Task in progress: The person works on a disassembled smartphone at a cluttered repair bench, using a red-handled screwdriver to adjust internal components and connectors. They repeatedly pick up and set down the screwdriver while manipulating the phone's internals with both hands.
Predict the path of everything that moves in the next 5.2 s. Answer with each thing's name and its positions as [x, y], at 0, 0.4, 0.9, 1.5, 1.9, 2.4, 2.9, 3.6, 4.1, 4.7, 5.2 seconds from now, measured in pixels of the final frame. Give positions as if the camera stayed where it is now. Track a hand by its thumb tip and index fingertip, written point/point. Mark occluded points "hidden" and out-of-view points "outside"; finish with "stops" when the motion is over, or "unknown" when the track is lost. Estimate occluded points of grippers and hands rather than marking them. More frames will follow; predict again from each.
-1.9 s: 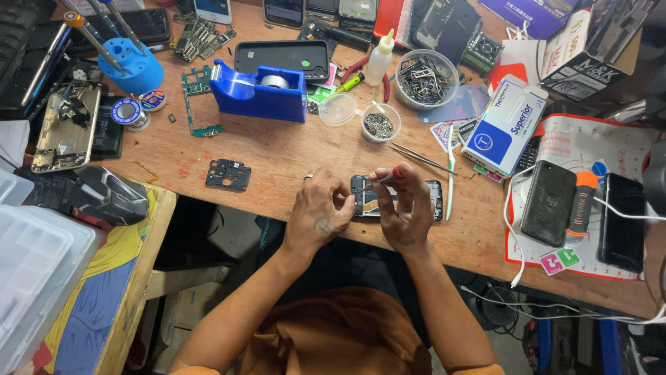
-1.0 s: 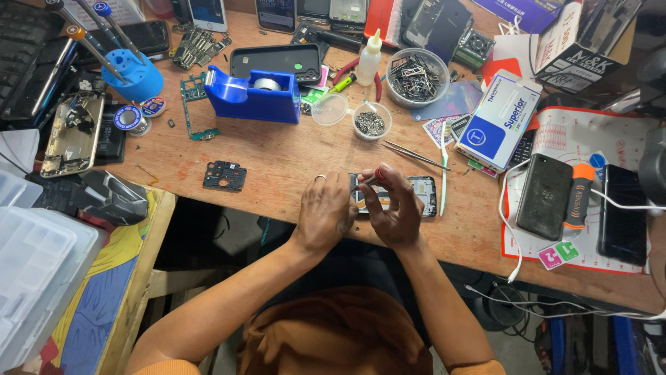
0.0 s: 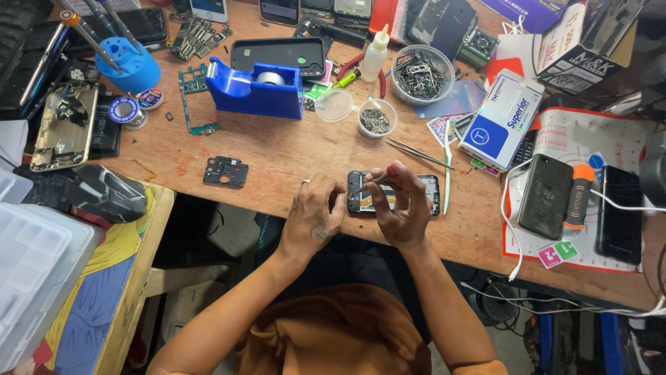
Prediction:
red-handled screwdriver: [378, 180] [394, 199] [374, 204] [383, 207] [384, 205] [393, 202] [407, 202] [411, 196] [373, 190] [367, 190] [361, 187]
left hand: [343, 196]/[340, 194] [344, 196]/[341, 192] [344, 193]/[342, 190] [355, 190]/[342, 192] [349, 183]/[340, 189] [371, 121]/[370, 119] [357, 173]/[361, 156] [356, 220]/[346, 169] stops
right hand: [370, 188]/[393, 165] [386, 200]/[416, 194] [377, 213]/[378, 200] [381, 212]/[384, 199] [384, 211]/[387, 198] [392, 208]/[395, 196] [409, 203]/[412, 201] [408, 195]/[417, 189] [365, 188]/[378, 167] [356, 185]/[370, 156] [357, 186]/[351, 157]

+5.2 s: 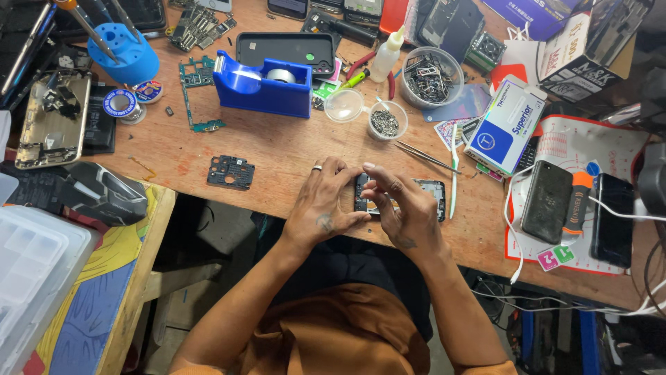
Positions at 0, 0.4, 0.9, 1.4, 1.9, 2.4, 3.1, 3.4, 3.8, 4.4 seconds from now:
red-handled screwdriver: [378, 192] [377, 192] [379, 192] [380, 192] [377, 189] [387, 181] [398, 181] [412, 178] [418, 177] [427, 174]
left hand: [368, 222]/[360, 168] [372, 221]/[361, 170] [369, 217]/[363, 169] [370, 221]/[363, 167] [336, 187]/[347, 181] [319, 181]/[323, 170] [356, 201]/[361, 195] [365, 205]/[365, 197] [364, 200]/[363, 196] [390, 122]/[388, 118]
right hand: [373, 190]/[370, 161] [359, 199]/[372, 171] [362, 198]/[373, 177] [365, 196]/[383, 178] [362, 196]/[386, 177] [378, 193]/[400, 168] [390, 188]/[423, 163] [406, 183]/[441, 161] [411, 182]/[448, 159] [418, 179]/[460, 160]

